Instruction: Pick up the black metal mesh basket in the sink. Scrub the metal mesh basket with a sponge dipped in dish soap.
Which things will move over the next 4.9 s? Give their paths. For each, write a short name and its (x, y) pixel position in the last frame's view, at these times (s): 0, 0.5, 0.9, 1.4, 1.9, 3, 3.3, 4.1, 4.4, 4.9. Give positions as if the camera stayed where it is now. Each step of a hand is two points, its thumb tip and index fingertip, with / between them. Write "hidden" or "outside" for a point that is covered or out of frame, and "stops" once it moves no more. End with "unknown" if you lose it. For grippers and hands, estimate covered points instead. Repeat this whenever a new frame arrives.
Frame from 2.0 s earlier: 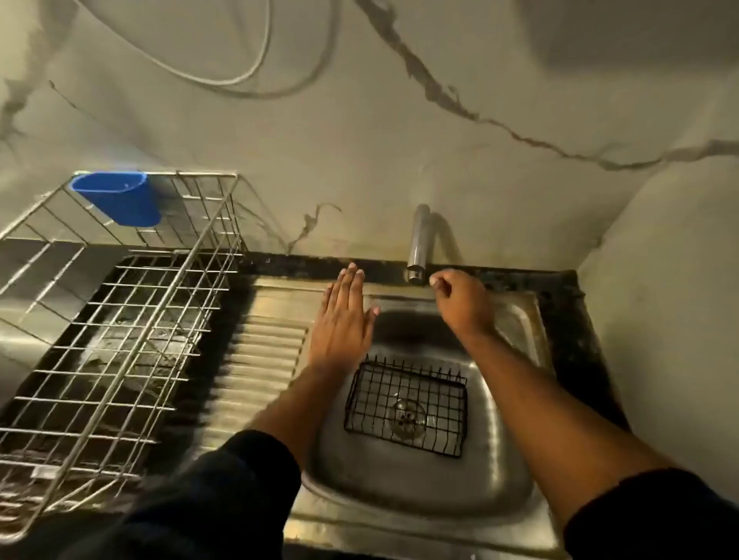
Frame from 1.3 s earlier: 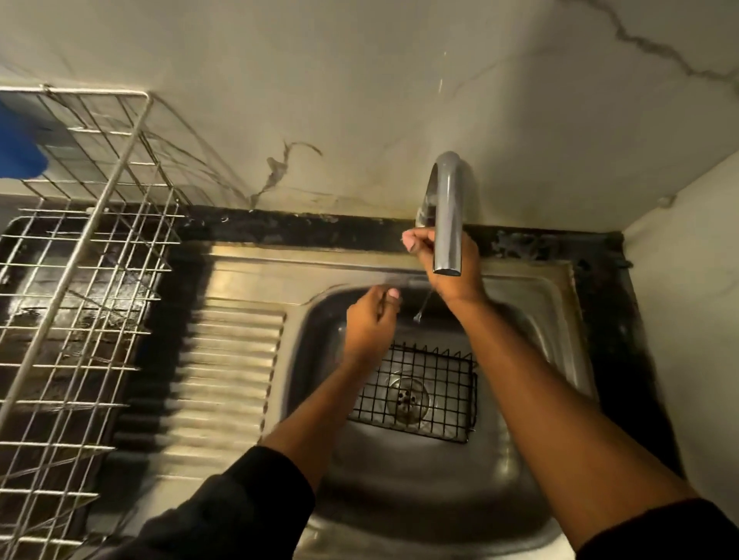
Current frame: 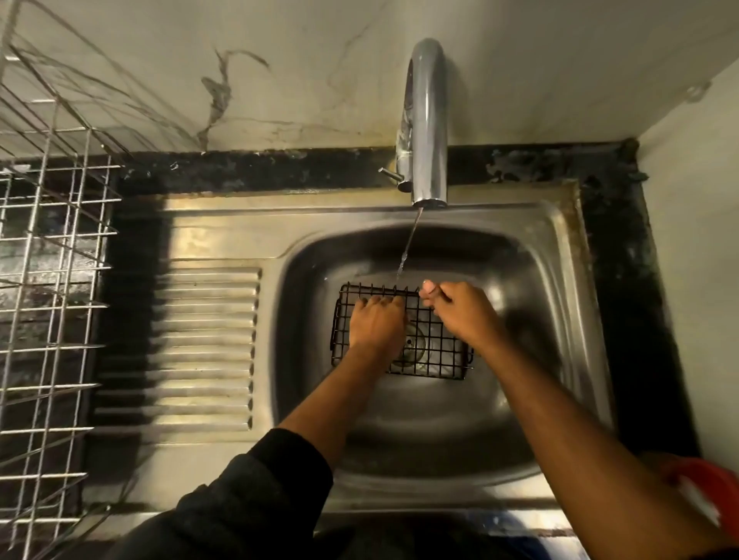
black wire mesh basket: (403, 331) (405, 315) (397, 335) (398, 347) (398, 350) (400, 332) (381, 338) (466, 381) (512, 411) (551, 426)
left hand: (404, 316)/(400, 307) (411, 297)/(403, 300) (373, 303)/(376, 310) (356, 322)/(366, 338) (338, 320)/(342, 334) (353, 300)/(369, 326) (347, 305)/(365, 329) (448, 337)/(454, 359) (512, 365)/(512, 389) (576, 386)/(547, 386)
right hand: (423, 281)/(428, 305) (431, 261)/(428, 281) (447, 282)/(449, 257) (439, 298)/(443, 284) (415, 307)/(437, 262) (443, 275)/(441, 244) (453, 189)/(423, 199) (574, 358)/(558, 363) (625, 433)/(617, 416) (688, 516)/(691, 487)

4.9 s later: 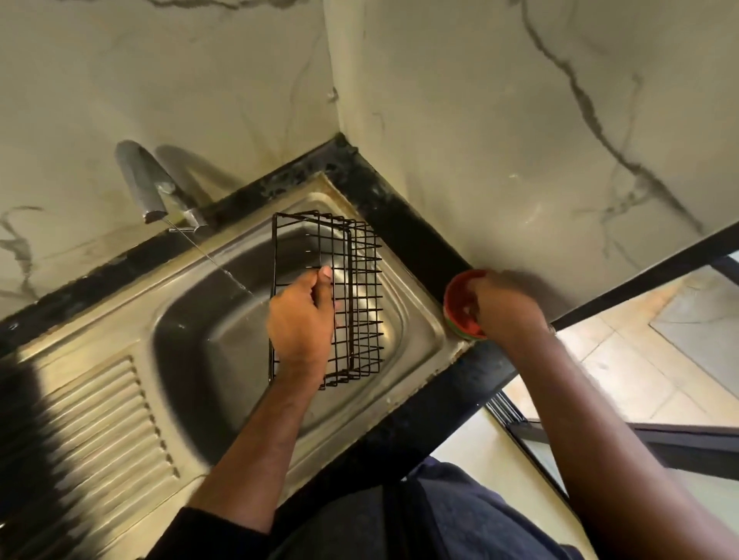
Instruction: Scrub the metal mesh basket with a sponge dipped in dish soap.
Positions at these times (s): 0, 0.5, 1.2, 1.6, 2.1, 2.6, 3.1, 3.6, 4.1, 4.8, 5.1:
black wire mesh basket: (335, 300) (338, 304) (291, 337) (252, 355) (181, 435) (187, 414) (229, 366) (218, 377) (220, 375) (217, 350) (226, 354)
pale green soapy sponge: (475, 290) (460, 277) (264, 260) (189, 260) (188, 358) (161, 407) (241, 316) (237, 342) (262, 321) (223, 349) (216, 328)
left hand: (321, 266)/(326, 282) (327, 269)/(333, 290) (228, 305)/(249, 311) (173, 327)/(206, 328) (101, 410)/(143, 399) (98, 403)/(134, 386) (131, 369)/(162, 352) (113, 382)/(144, 363) (111, 396)/(143, 373) (148, 390)/(155, 373) (152, 389)/(163, 373)
right hand: (475, 307)/(472, 291) (459, 276)/(452, 259) (281, 257)/(249, 242) (204, 315)/(162, 305) (182, 414)/(153, 399) (176, 424)/(130, 401) (254, 307)/(215, 303) (233, 357)/(228, 349) (286, 314)/(242, 317) (269, 335)/(215, 349) (261, 339)/(204, 338)

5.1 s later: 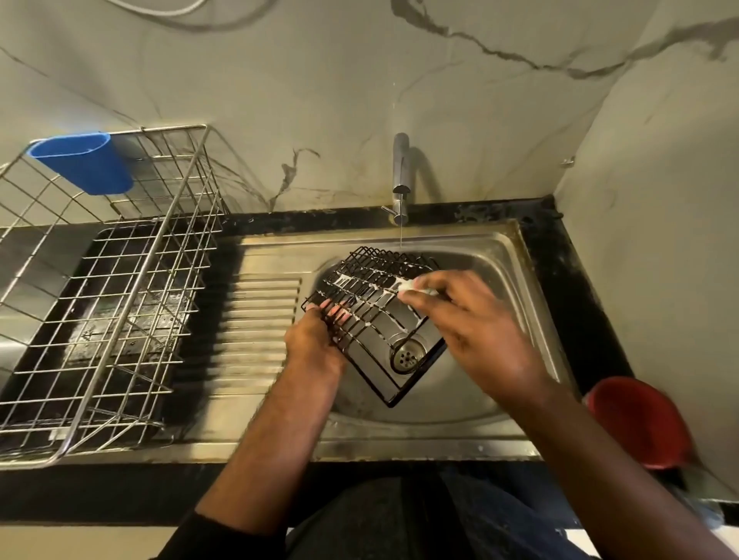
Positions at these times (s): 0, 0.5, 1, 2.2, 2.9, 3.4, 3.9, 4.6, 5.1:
black wire mesh basket: (376, 316) (394, 325) (419, 331) (396, 309) (385, 309) (402, 316) (407, 325) (440, 285) (419, 295)
pale green soapy sponge: (409, 288) (435, 295) (398, 263) (425, 273) (452, 280) (457, 277) (455, 271) (483, 259) (440, 286)
left hand: (318, 308)/(332, 302) (352, 269)/(362, 284) (399, 272)/(405, 305) (344, 257)/(362, 281) (330, 258)/(344, 280) (335, 265)/(349, 291) (294, 272)/(358, 295) (385, 280)/(406, 301) (352, 283)/(364, 303)
right hand: (435, 315)/(405, 288) (446, 289)/(424, 280) (413, 278)/(393, 248) (443, 296)/(416, 273) (471, 293)/(448, 275) (455, 284)/(436, 261) (440, 274)/(441, 251) (462, 248)/(474, 242) (453, 287)/(431, 263)

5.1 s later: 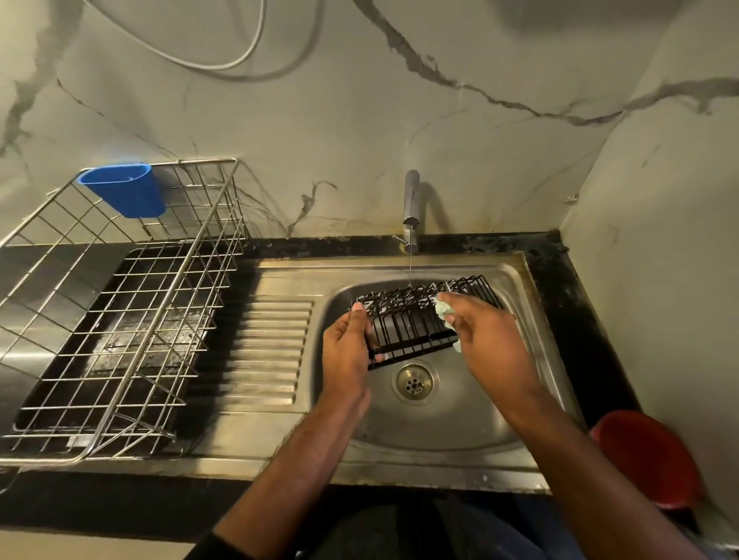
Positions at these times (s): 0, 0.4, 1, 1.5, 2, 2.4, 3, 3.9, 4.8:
black wire mesh basket: (425, 320) (448, 325) (435, 314) (438, 318) (409, 317) (432, 312) (400, 310) (411, 319) (402, 351)
pale green soapy sponge: (446, 312) (402, 307) (393, 320) (383, 319) (453, 277) (384, 315) (502, 279) (419, 311) (420, 307)
left hand: (362, 306)/(373, 325) (368, 297)/(370, 311) (348, 298)/(350, 309) (349, 306)/(362, 312) (329, 308)/(345, 320) (327, 303)/(363, 328) (298, 304)/(315, 325) (350, 292)/(402, 297) (400, 313)/(419, 307)
right hand: (458, 314)/(437, 290) (433, 329)/(398, 307) (426, 339)/(390, 319) (407, 350)/(371, 326) (462, 291)/(459, 259) (400, 332)/(379, 312) (500, 306)/(491, 270) (417, 327)/(410, 295) (440, 297)/(414, 277)

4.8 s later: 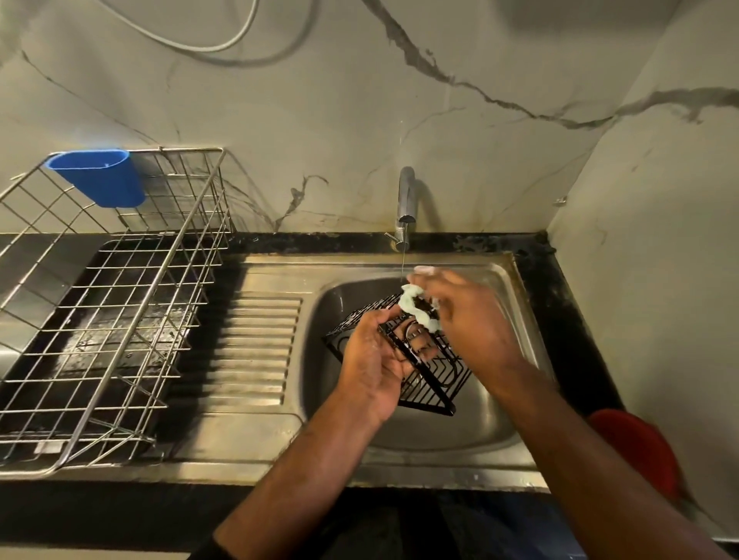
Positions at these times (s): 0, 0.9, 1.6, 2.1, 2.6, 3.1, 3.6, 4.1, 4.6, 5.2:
black wire mesh basket: (398, 352) (385, 324) (390, 312) (402, 314) (434, 330) (443, 338) (445, 347) (443, 357) (422, 336) (406, 310)
pale green soapy sponge: (417, 307) (425, 306) (461, 306) (455, 307) (448, 308) (444, 294) (454, 311) (423, 278) (432, 296) (446, 289)
left hand: (397, 313)/(415, 307) (342, 297)/(360, 281) (345, 270)/(364, 255) (371, 261)/(402, 271) (408, 302)/(428, 301) (396, 301)/(421, 303) (401, 297)/(424, 306) (417, 301)/(438, 313) (380, 300)/(401, 302) (340, 296)/(359, 287)
right hand: (437, 297)/(411, 277) (461, 322)/(428, 299) (469, 319)/(465, 297) (446, 325)/(444, 300) (455, 322)/(451, 284) (451, 336)/(426, 299) (460, 318)/(438, 274) (431, 297)/(418, 270) (452, 317)/(431, 298) (460, 299)/(441, 285)

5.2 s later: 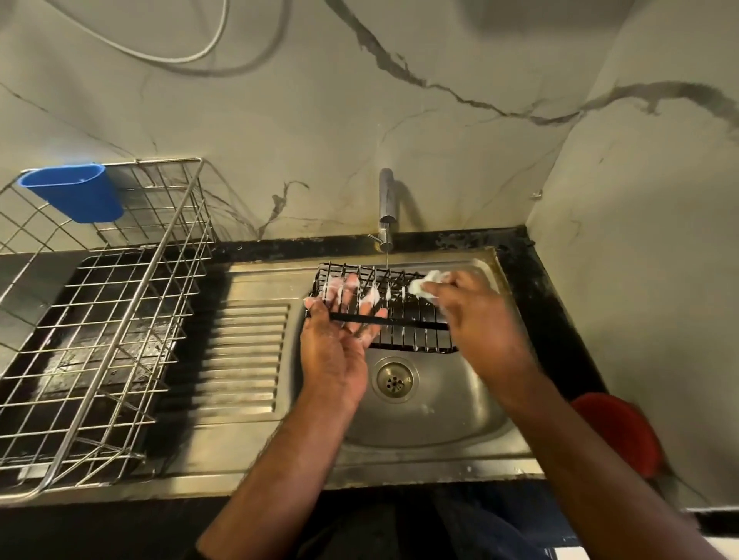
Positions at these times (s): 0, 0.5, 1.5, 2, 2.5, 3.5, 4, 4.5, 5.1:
black wire mesh basket: (390, 308) (390, 314) (383, 312) (380, 311) (386, 334) (378, 308) (385, 316) (383, 294) (407, 322)
pale green soapy sponge: (427, 285) (463, 284) (400, 287) (483, 298) (424, 294) (440, 301) (451, 291) (448, 302) (466, 336)
left hand: (325, 299)/(343, 288) (303, 310)/(327, 295) unknown
right hand: (442, 294)/(422, 281) (468, 301)/(451, 289) (411, 305)/(404, 281) (475, 304)/(469, 287) (432, 300)/(416, 275) (461, 317)/(431, 294) (465, 295)/(459, 271) (465, 289)/(451, 274) (469, 297)/(470, 331)

